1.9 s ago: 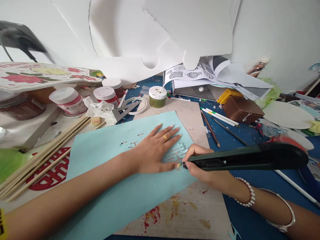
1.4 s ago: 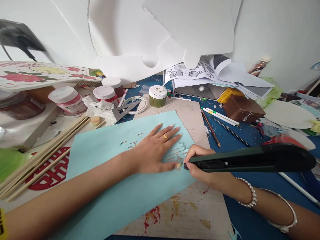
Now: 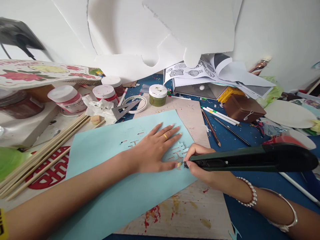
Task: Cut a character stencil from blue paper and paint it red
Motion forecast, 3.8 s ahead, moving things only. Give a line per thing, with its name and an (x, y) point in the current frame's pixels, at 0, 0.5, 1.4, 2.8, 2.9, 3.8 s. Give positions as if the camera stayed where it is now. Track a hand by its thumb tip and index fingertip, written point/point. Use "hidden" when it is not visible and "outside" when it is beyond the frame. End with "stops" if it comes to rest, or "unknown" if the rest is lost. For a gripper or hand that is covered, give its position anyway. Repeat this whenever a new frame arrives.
dark green utility knife: (248, 159) (247, 158) (247, 158) (233, 147) (232, 143) (198, 115)
right hand: (189, 163)/(189, 164) (188, 163)/(188, 165) (188, 162)/(187, 163) (189, 163)/(185, 163) (189, 158)/(186, 156) (197, 129)/(205, 131)

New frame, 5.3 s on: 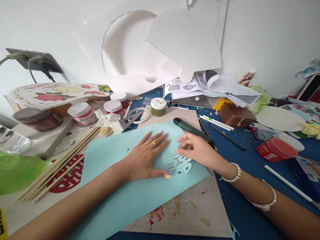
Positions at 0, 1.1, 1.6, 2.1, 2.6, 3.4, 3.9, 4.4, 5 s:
right hand: (177, 152)/(178, 144) (179, 151)/(179, 145) (179, 148)/(180, 147) (179, 148)/(180, 146) (177, 151)/(179, 146) (173, 153)/(173, 147) stops

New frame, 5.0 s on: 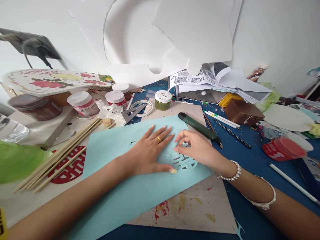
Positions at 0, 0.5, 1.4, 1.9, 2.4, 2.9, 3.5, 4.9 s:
dark green utility knife: (199, 128) (199, 128) (199, 128) (199, 128) (199, 128) (199, 128) (199, 128) (221, 130)
right hand: (176, 149)/(177, 143) (177, 149)/(177, 144) (177, 151)/(180, 147) (177, 156)/(178, 146) (181, 155)/(179, 149) (193, 135)/(194, 132) (205, 134)/(212, 134) (191, 139)/(191, 135)

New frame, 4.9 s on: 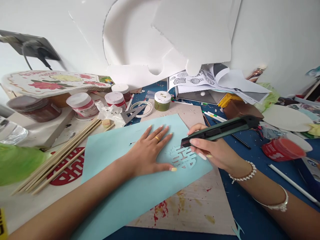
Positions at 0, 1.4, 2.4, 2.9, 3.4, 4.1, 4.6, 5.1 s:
dark green utility knife: (220, 131) (224, 151) (225, 153) (226, 153) (227, 154) (227, 154) (228, 153) (223, 147)
right hand: (190, 140)/(191, 137) (182, 151)/(179, 151) (181, 152)/(180, 152) (181, 151)/(179, 151) (182, 152)/(180, 153) (181, 152)/(179, 152) (182, 152)/(179, 152) (184, 155)/(179, 154)

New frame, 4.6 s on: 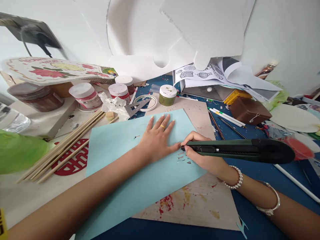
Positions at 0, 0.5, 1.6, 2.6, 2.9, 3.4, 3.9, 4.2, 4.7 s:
dark green utility knife: (237, 149) (232, 144) (230, 143) (204, 120) (208, 123) stops
left hand: (180, 144)/(174, 122) (179, 142)/(175, 122) (179, 142)/(174, 122) (174, 134)/(171, 126) unknown
right hand: (186, 147)/(184, 147) (189, 151)/(184, 149) (187, 152)/(183, 150) (203, 128)/(218, 130) (197, 140)/(198, 145) (190, 153)/(191, 149) (185, 146)/(201, 147) (184, 151)/(198, 151) (184, 152)/(200, 147)

